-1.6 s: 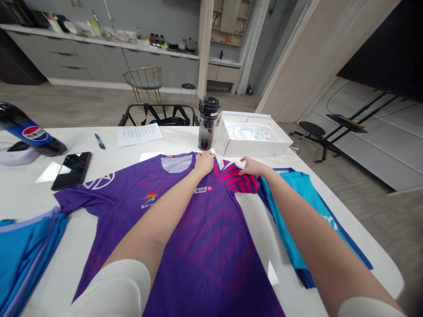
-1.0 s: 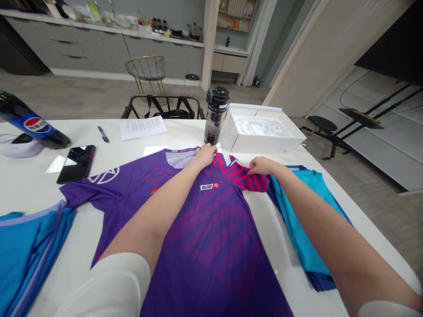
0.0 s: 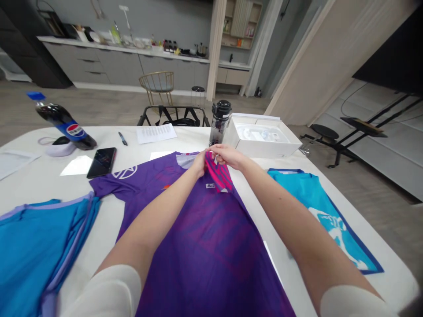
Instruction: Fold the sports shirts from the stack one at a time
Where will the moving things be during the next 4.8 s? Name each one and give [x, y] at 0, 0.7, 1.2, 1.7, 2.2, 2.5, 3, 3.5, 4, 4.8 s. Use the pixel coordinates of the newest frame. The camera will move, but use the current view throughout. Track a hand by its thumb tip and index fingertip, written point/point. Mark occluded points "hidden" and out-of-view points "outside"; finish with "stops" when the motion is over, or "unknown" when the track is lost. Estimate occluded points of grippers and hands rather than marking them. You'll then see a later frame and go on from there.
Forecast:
purple sports shirt with pink-striped sleeve: [198, 238] [190, 235] [180, 237] [179, 238] [177, 252] [181, 260] [181, 299] [165, 284] [165, 280] [176, 243]
left hand: [216, 152]/[215, 155] [192, 161]/[194, 156] [152, 172]/[155, 164] [187, 186]/[183, 174] [203, 208]/[208, 204] [214, 221]/[217, 217] [211, 227]/[217, 222] [201, 314]/[212, 304] outside [164, 177]/[161, 172]
right hand: [209, 148]/[210, 152] [219, 155]/[221, 156] [196, 157]/[198, 153] [205, 182]/[205, 173] [228, 243]/[232, 233] [267, 284]/[268, 284] outside outside outside [209, 166]/[207, 161]

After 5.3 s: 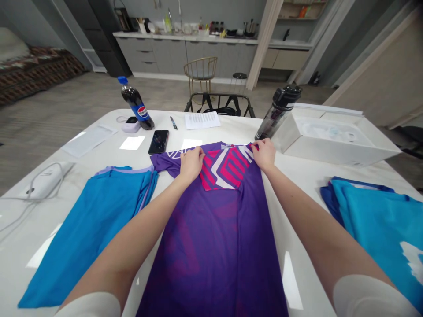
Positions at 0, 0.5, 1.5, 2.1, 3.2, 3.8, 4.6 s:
purple sports shirt with pink-striped sleeve: [211, 225] [211, 221] [216, 225] [221, 220] [229, 220] [231, 229] [230, 249]
left hand: [203, 155]/[203, 155] [175, 153]/[174, 151] [227, 140]/[227, 148] [210, 151]/[211, 149] [224, 174]/[228, 168] [223, 198]/[219, 189] [200, 283]/[196, 282]
right hand: [253, 146]/[253, 148] [196, 148]/[195, 144] [225, 143]/[223, 141] [237, 166]/[242, 167] [245, 177]/[246, 171] [248, 190]/[249, 181] [217, 211]/[213, 209]

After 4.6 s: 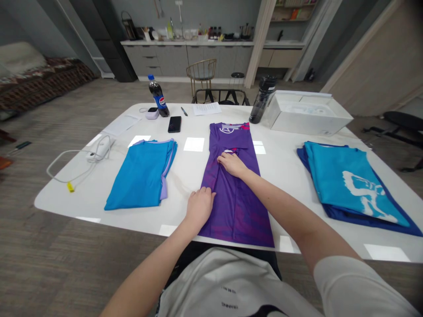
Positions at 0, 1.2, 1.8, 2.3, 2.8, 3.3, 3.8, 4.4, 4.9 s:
purple sports shirt with pink-striped sleeve: [231, 180] [234, 174] [234, 175] [235, 174] [235, 172] [234, 162] [237, 154] [232, 145] [230, 148]
left hand: [213, 193]/[210, 197] [222, 222]/[222, 221] [223, 230]/[231, 232] [199, 232]/[218, 236] [216, 231]/[220, 233] [220, 144]/[217, 145] [218, 132]/[220, 128] [215, 117]/[216, 114] [226, 129]/[222, 124]
right hand: [221, 161]/[219, 162] [237, 198]/[229, 196] [238, 236]/[236, 231] [256, 240]/[245, 241] [272, 236]/[268, 238] [257, 147]/[256, 150] [261, 133]/[260, 136] [249, 119]/[249, 122] [236, 130]/[238, 126]

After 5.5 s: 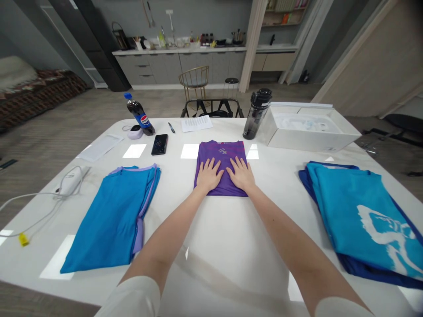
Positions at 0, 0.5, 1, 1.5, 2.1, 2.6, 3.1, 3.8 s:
purple sports shirt with pink-striped sleeve: [223, 167] [223, 167] [222, 170] [221, 220] [221, 225] [227, 229] outside [391, 235]
left hand: [223, 171]/[220, 161] [224, 189]/[221, 175] [192, 200]/[198, 196] [175, 278]/[184, 279] [200, 189]/[192, 181] [214, 192]/[215, 190] outside/[392, 259] [292, 188]/[294, 179]
right hand: [228, 168]/[231, 159] [229, 188]/[234, 174] [250, 199]/[252, 200] [263, 278]/[266, 286] [241, 192]/[249, 191] [267, 205]/[266, 206] unknown

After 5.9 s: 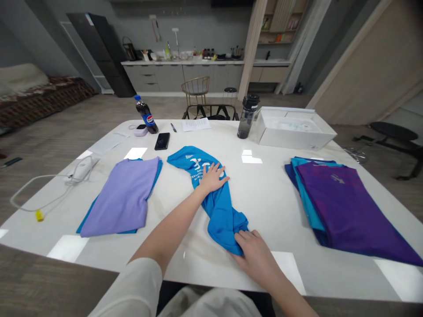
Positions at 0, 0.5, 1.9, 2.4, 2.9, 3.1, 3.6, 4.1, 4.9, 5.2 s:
blue sports shirt with white chest logos: [215, 198] [222, 194] [222, 178] [220, 183] [224, 179] [224, 178] [227, 175] [226, 176] [222, 167] [221, 168]
left hand: [228, 177]/[225, 168] [221, 164]/[212, 156] [175, 148]/[178, 144] [195, 159]/[198, 156] [199, 161]/[200, 154] [198, 162]/[198, 155] [188, 160]/[186, 156] [198, 144]/[199, 146] [216, 186]/[212, 181] [208, 192]/[216, 189]
right hand: [233, 248]/[235, 247] [230, 197]/[236, 189] [231, 142]/[230, 144] [217, 157]/[220, 156] [219, 152]/[219, 151] [235, 152]/[233, 151] [266, 156]/[266, 152] [241, 144]/[241, 145] [225, 185]/[223, 176] [229, 194]/[226, 190]

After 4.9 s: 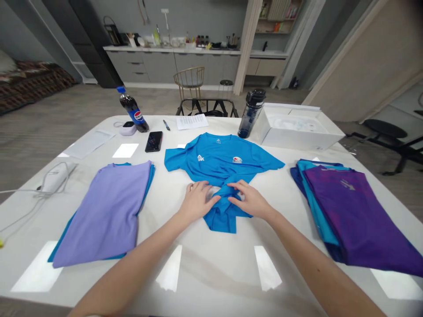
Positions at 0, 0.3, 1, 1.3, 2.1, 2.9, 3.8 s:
blue sports shirt with white chest logos: [223, 172] [222, 173] [220, 188] [219, 188] [221, 211] stops
left hand: [219, 197]/[214, 189] [211, 207]/[219, 203] [219, 243]/[228, 239] [229, 250]/[225, 232] [198, 308]/[201, 275] [200, 217]/[202, 205] [172, 153]/[160, 150]
right hand: [229, 196]/[226, 184] [234, 206]/[230, 202] [230, 249]/[221, 226] [243, 224]/[244, 223] [292, 290]/[291, 274] [253, 231]/[253, 229] [258, 156]/[261, 153]

